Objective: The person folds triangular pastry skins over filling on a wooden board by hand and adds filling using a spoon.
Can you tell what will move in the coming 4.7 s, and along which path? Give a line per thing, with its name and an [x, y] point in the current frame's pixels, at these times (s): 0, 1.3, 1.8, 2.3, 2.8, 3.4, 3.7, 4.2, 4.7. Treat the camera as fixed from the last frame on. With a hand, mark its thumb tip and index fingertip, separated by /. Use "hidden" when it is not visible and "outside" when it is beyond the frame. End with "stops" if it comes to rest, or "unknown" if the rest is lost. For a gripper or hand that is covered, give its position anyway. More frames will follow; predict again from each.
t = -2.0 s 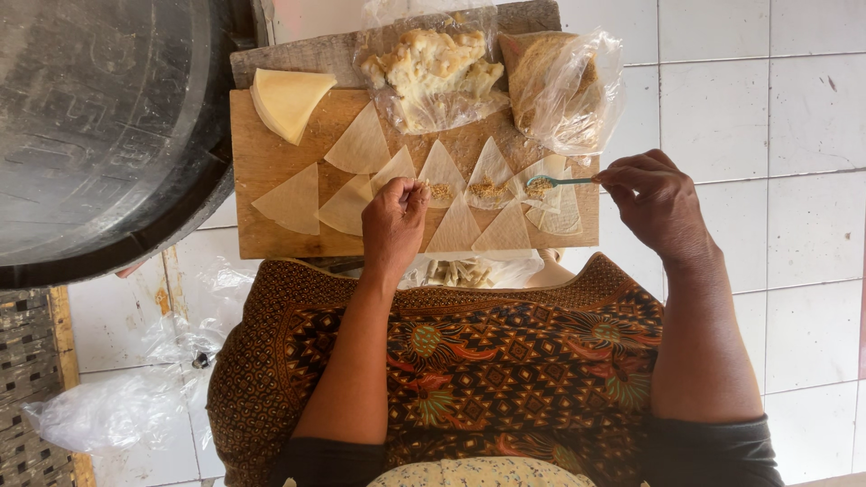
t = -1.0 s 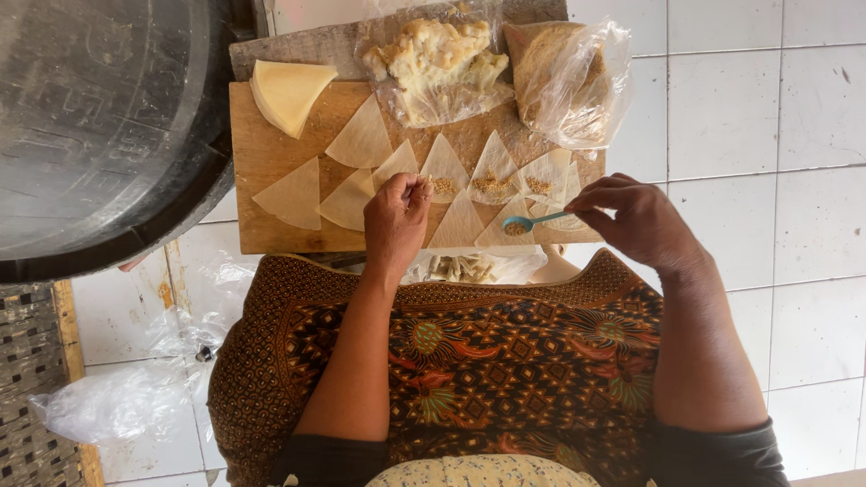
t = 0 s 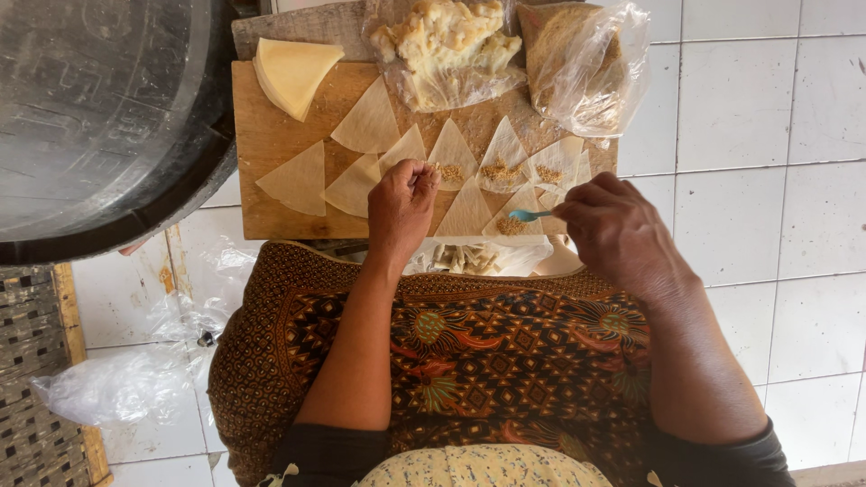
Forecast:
small teal plastic spoon: [534, 215] [640, 79] [648, 79] [599, 140] [483, 220] [483, 219] [493, 210] [627, 189] [608, 198]
right hand: [560, 215]/[557, 215] [668, 97]/[665, 85] [682, 101]/[676, 90] [668, 144]/[658, 133] [528, 215]/[522, 216] [529, 220]/[519, 213] [545, 206]/[538, 202] [671, 188]/[666, 178] [652, 193]/[646, 191]

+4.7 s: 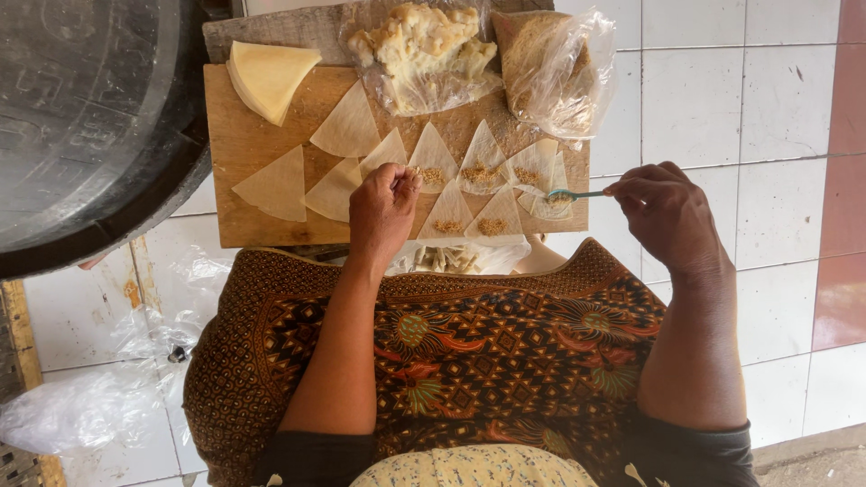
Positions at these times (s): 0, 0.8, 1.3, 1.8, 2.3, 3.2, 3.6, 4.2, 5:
small teal plastic spoon: [578, 195] [579, 193] [658, 86] [623, 47] [582, 71] stops
left hand: [419, 176]/[410, 178] [422, 177]/[412, 181] [423, 172]/[412, 177] [414, 170]/[405, 172] [397, 170]/[388, 173] [395, 179]/[384, 185] [414, 181]/[402, 187] stops
right hand: [616, 191]/[611, 189] [620, 190]/[614, 187] [713, 115]/[712, 101] [664, 84]/[661, 73] [620, 75]/[640, 52] [490, 96]/[464, 98] [543, 137]/[510, 121] [532, 140]/[502, 108] [500, 152]/[458, 116]

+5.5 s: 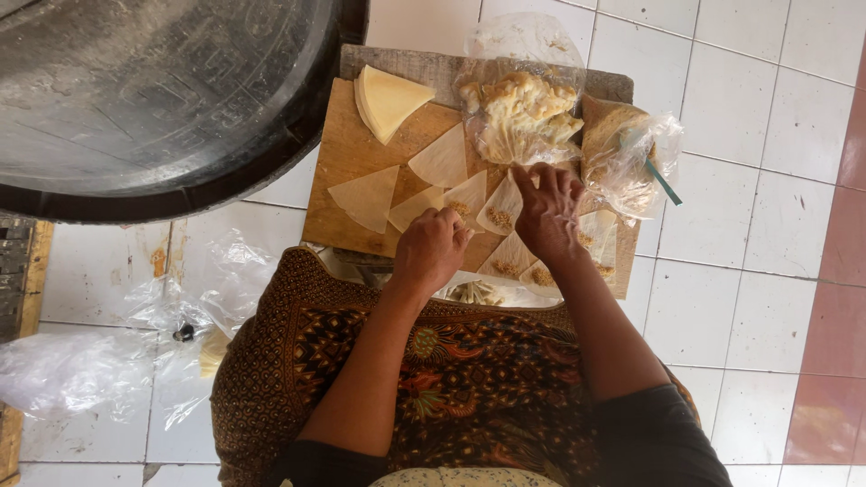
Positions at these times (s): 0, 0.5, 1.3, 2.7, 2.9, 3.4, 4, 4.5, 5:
left hand: [470, 231]/[454, 231] [469, 230]/[454, 229] [467, 231]/[452, 227] [473, 229]/[456, 232] [477, 229]/[462, 230] [412, 202]/[405, 203] [404, 203]/[393, 188] [388, 198]/[376, 194] [385, 200]/[367, 195]
right hand: [540, 197]/[515, 169] [535, 199]/[513, 187] [511, 215]/[480, 184] [570, 196]/[557, 192] [552, 210]/[542, 209] [473, 233]/[476, 231] stops

